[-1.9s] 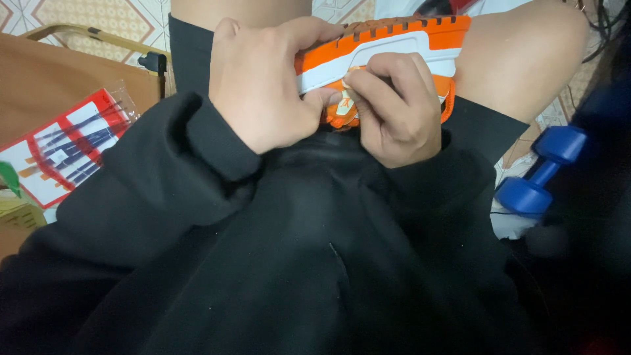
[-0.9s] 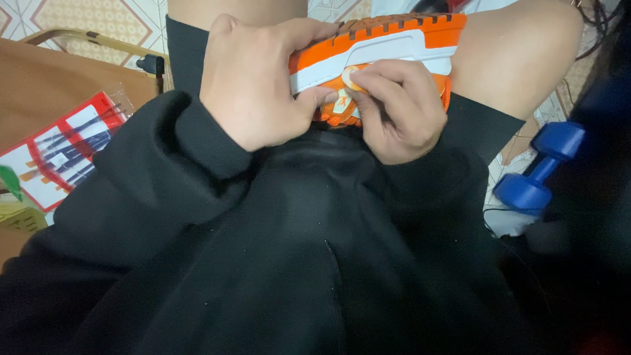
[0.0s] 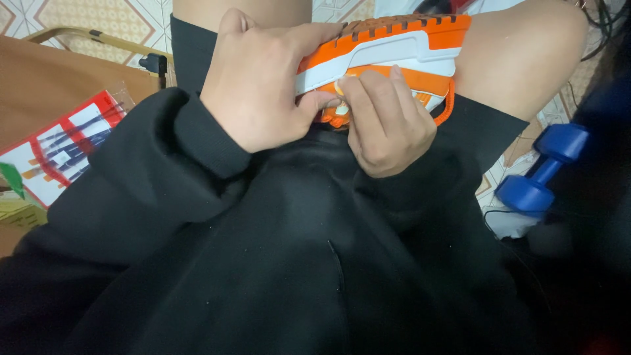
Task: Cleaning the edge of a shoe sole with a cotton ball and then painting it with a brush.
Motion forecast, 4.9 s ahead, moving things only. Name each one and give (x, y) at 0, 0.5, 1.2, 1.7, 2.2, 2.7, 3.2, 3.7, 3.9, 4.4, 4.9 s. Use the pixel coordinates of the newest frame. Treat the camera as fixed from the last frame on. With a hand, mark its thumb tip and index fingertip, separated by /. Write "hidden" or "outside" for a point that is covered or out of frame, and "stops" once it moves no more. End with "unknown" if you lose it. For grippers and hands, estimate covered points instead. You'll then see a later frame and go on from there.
orange and white sneaker: (375, 59) (372, 60) (374, 58) (377, 54) (370, 57) (368, 68) (361, 69) (359, 65) stops
stained cotton ball: (339, 87) (334, 91) (356, 81) (351, 82) (347, 83) (366, 94) (353, 83) hidden hidden hidden hidden
left hand: (326, 92)/(338, 33) (322, 94)/(336, 30) (332, 97)/(337, 31) (331, 98)/(337, 36) (328, 102)/(332, 39) (333, 109)/(331, 46) (324, 105)/(322, 35) stops
right hand: (345, 88)/(349, 74) (340, 96)/(340, 77) (365, 88)/(364, 73) (354, 85)/(354, 73) (355, 93)/(349, 78) (371, 87)/(376, 86) (359, 89)/(360, 77) (351, 91)/(346, 77) (346, 95)/(340, 84) (351, 89)/(352, 79) (350, 95)/(341, 79)

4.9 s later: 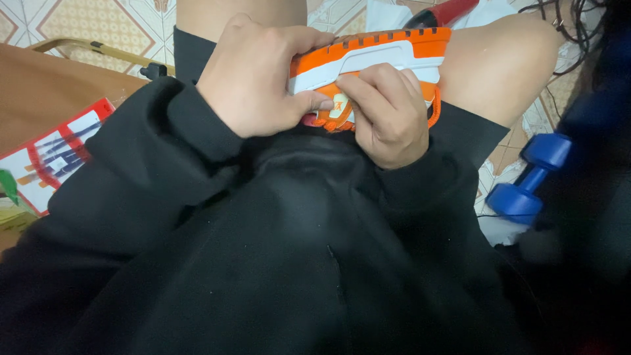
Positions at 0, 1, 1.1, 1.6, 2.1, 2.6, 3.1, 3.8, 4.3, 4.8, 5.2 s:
orange and white sneaker: (359, 66) (360, 67) (360, 68) (362, 68) (360, 86) (331, 61) outside outside outside outside outside
left hand: (329, 105)/(331, 40) (331, 107)/(329, 43) (331, 106)/(328, 42) (333, 108)/(332, 42) (318, 102)/(309, 7) (288, 72)/outside outside outside outside outside outside
right hand: (352, 95)/(343, 79) (352, 92)/(346, 80) (351, 91)/(345, 81) (355, 88)/(352, 77) (466, 55)/(475, 30) (400, 145)/outside outside outside outside outside outside

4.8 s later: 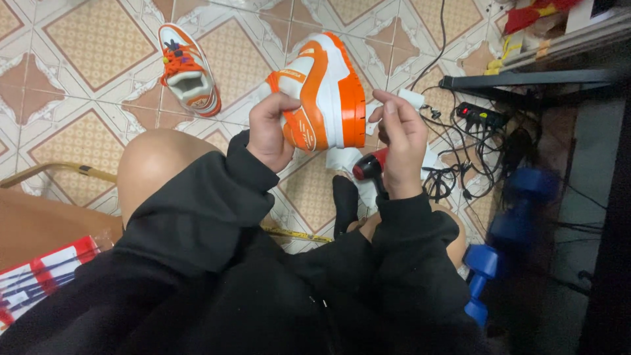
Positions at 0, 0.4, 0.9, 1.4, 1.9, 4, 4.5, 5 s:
orange and white sneaker: (317, 94) (316, 84) (315, 79) (312, 88) (327, 121) hidden hidden (370, 141)
stained cotton ball: hidden (387, 129) (384, 127) (405, 118) hidden hidden hidden hidden
left hand: (294, 100)/(313, 78) (300, 120)/(311, 82) (308, 137)/(317, 93) (303, 126)/(306, 106) (325, 113)/(334, 96) unknown
right hand: (389, 105)/(375, 94) (361, 123)/(370, 94) (361, 113)/(371, 102) (400, 106)/(411, 95) (480, 194)/(487, 184) (334, 234)/(336, 236) (354, 248)/(370, 253) (359, 243)/(368, 245)

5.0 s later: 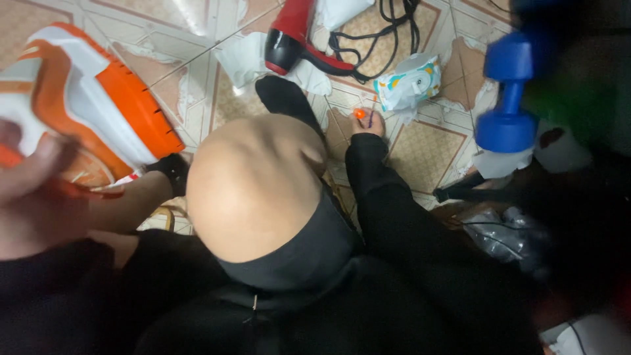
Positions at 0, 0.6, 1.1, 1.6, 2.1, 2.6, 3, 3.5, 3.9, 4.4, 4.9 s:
orange and white sneaker: (84, 108) outside (19, 208) (48, 214) (85, 206) (114, 180) (113, 184) (123, 181) (155, 186) (161, 183) (157, 191)
small orange paint cup: (360, 114) (295, 247) (264, 247) (254, 267) stops
blue-handled paintbrush: (371, 118) (369, 129) (362, 167) (474, 207) (613, 258) (527, 322) (516, 354) outside (349, 301) (323, 279) (337, 291)
left hand: (23, 145)/(30, 103) outside outside (31, 251)/(27, 193) (48, 219)/(49, 166) (97, 191)/(96, 152) (96, 194)/(93, 155) (106, 187)/(106, 151) (139, 183)/(135, 146) (139, 179)/(140, 137) (131, 186)/(134, 147)
right hand: (350, 114)/(363, 108) (318, 195)/(341, 177) (300, 176)/(331, 163) outside (605, 212)/outside (371, 211)/(410, 222) (335, 215)/(354, 217) (361, 223)/(394, 236) (284, 253)/(309, 262) (244, 233)/(261, 246) (251, 231)/(276, 253)

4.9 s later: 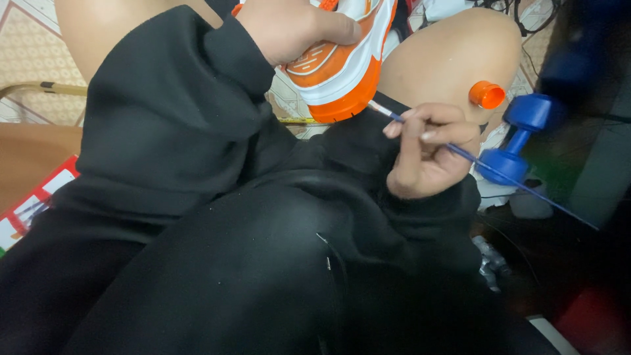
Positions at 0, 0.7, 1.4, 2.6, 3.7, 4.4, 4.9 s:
orange and white sneaker: (340, 59) (346, 58) (345, 61) (344, 60) (353, 58) (362, 60) (363, 61)
blue-handled paintbrush: (478, 163) (468, 176) (473, 179) (465, 179) (468, 176) (473, 178) (469, 172)
left hand: (356, 37)/(343, 21) (349, 43)/(341, 9) (350, 55)/(342, 14) (349, 59)/(353, 19) (346, 69)/(351, 34) (341, 80)/(358, 39) (339, 79)/(358, 40)
right hand: (413, 114)/(432, 132) (399, 130)/(422, 144) (394, 127)/(417, 140) (397, 124)/(415, 137) (391, 133)/(414, 146) (407, 126)/(426, 138) (399, 127)/(420, 142)

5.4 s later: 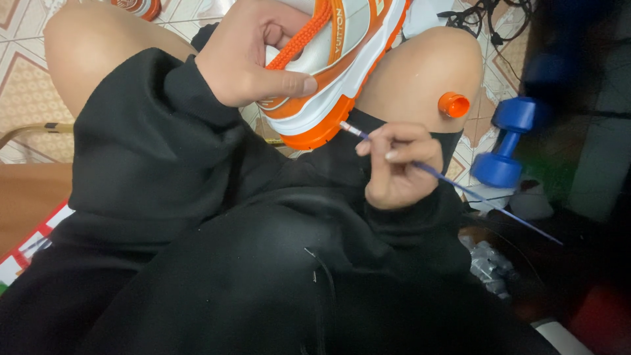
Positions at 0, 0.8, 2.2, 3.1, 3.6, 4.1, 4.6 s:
orange and white sneaker: (330, 71) (327, 70) (307, 69) (307, 70) (305, 71) (306, 68) (304, 39)
blue-handled paintbrush: (448, 180) (456, 168) (437, 173) (439, 174) (435, 175) (458, 196) (552, 200)
left hand: (313, 89)/(328, 52) (315, 92)/(330, 53) (316, 59)/(312, 31) (318, 64)/(318, 44) (317, 65)/(318, 47) (315, 66)/(317, 47) (309, 76)/(312, 23)
right hand: (374, 140)/(395, 151) (384, 122)/(405, 131) (353, 139)/(381, 142) (369, 126)/(396, 133) (361, 132)/(387, 140) (397, 142)/(422, 156) (493, 136)/(528, 150)

